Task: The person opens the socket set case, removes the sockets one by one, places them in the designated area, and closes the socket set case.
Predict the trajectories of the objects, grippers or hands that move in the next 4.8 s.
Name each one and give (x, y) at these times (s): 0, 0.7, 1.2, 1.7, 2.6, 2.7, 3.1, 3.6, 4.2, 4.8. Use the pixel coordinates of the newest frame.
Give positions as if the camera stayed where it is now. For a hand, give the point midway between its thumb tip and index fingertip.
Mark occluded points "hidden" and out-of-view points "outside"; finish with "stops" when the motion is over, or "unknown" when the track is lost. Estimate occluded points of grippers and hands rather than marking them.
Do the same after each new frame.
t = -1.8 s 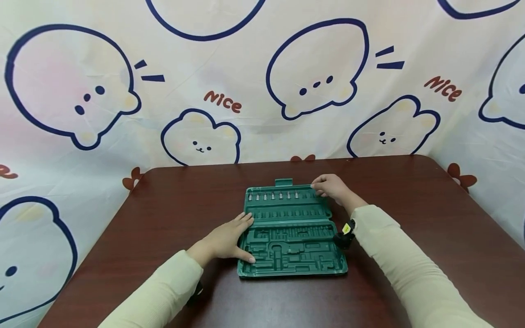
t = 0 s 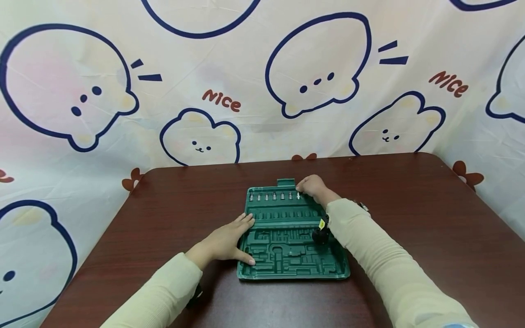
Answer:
small silver bit socket: (299, 196) (302, 186) (314, 186) (344, 191) (373, 207) stops
right hand: (291, 187) (298, 179) (310, 178) (338, 182) (365, 197) (366, 197) (364, 198) (363, 199) (358, 189) (330, 187)

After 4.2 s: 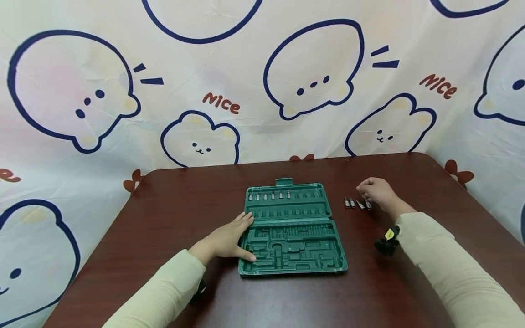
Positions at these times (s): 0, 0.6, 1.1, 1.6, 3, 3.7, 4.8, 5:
small silver bit socket: (289, 195) (289, 195) (289, 195) (289, 195) (289, 195) (295, 185) (366, 198) (372, 199)
right hand: (353, 188) (326, 186) (297, 184) (284, 189) (282, 190) (291, 179) (360, 189) (366, 191)

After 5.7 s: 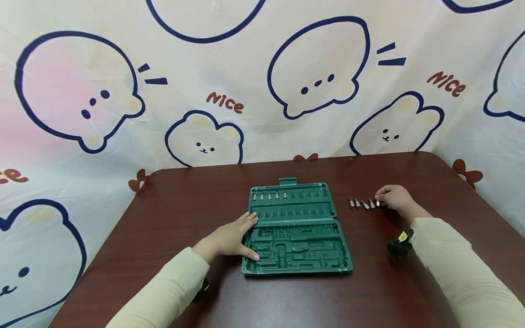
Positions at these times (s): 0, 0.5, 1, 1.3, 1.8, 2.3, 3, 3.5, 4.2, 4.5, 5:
small silver bit socket: (285, 195) (285, 195) (285, 195) (285, 195) (285, 195) (285, 195) (285, 194) (284, 195) (288, 185) (295, 184) (324, 184)
right hand: (370, 197) (369, 197) (370, 189) (352, 187) (312, 185) (284, 184) (281, 191) (278, 189) (283, 179) (291, 178) (319, 178)

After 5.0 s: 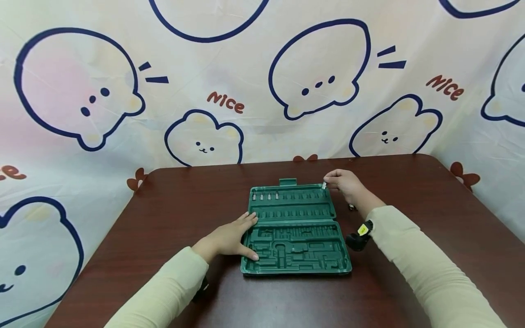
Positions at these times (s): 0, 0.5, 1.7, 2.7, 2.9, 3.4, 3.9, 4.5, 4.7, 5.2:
small silver bit socket: (324, 185) (352, 189) (383, 203) stops
right hand: (319, 178) (347, 182) (375, 196) (375, 195) (373, 190) (344, 184) (303, 184) (274, 188) stops

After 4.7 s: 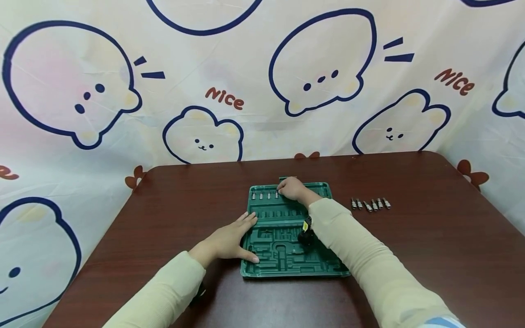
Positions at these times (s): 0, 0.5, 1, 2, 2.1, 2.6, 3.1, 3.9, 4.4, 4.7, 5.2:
small silver bit socket: (276, 195) (276, 195) (279, 190) (318, 192) (327, 191) (373, 195) (397, 200) stops
right hand: (273, 190) (271, 188) (274, 184) (312, 184) (321, 184) (367, 187) (392, 191) (385, 194) (386, 189) (378, 181) (337, 181)

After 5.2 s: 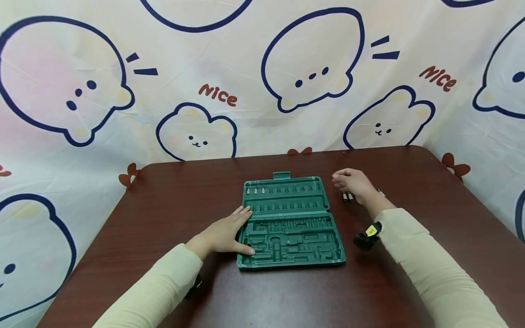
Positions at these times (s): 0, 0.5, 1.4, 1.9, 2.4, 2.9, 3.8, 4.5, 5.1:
small silver bit socket: (263, 190) (263, 190) (263, 190) (263, 190) (263, 189) (268, 179) (321, 173) (379, 179) (391, 191)
right hand: (328, 175) (294, 178) (260, 183) (257, 185) (257, 184) (264, 174) (317, 167) (374, 173) (383, 183)

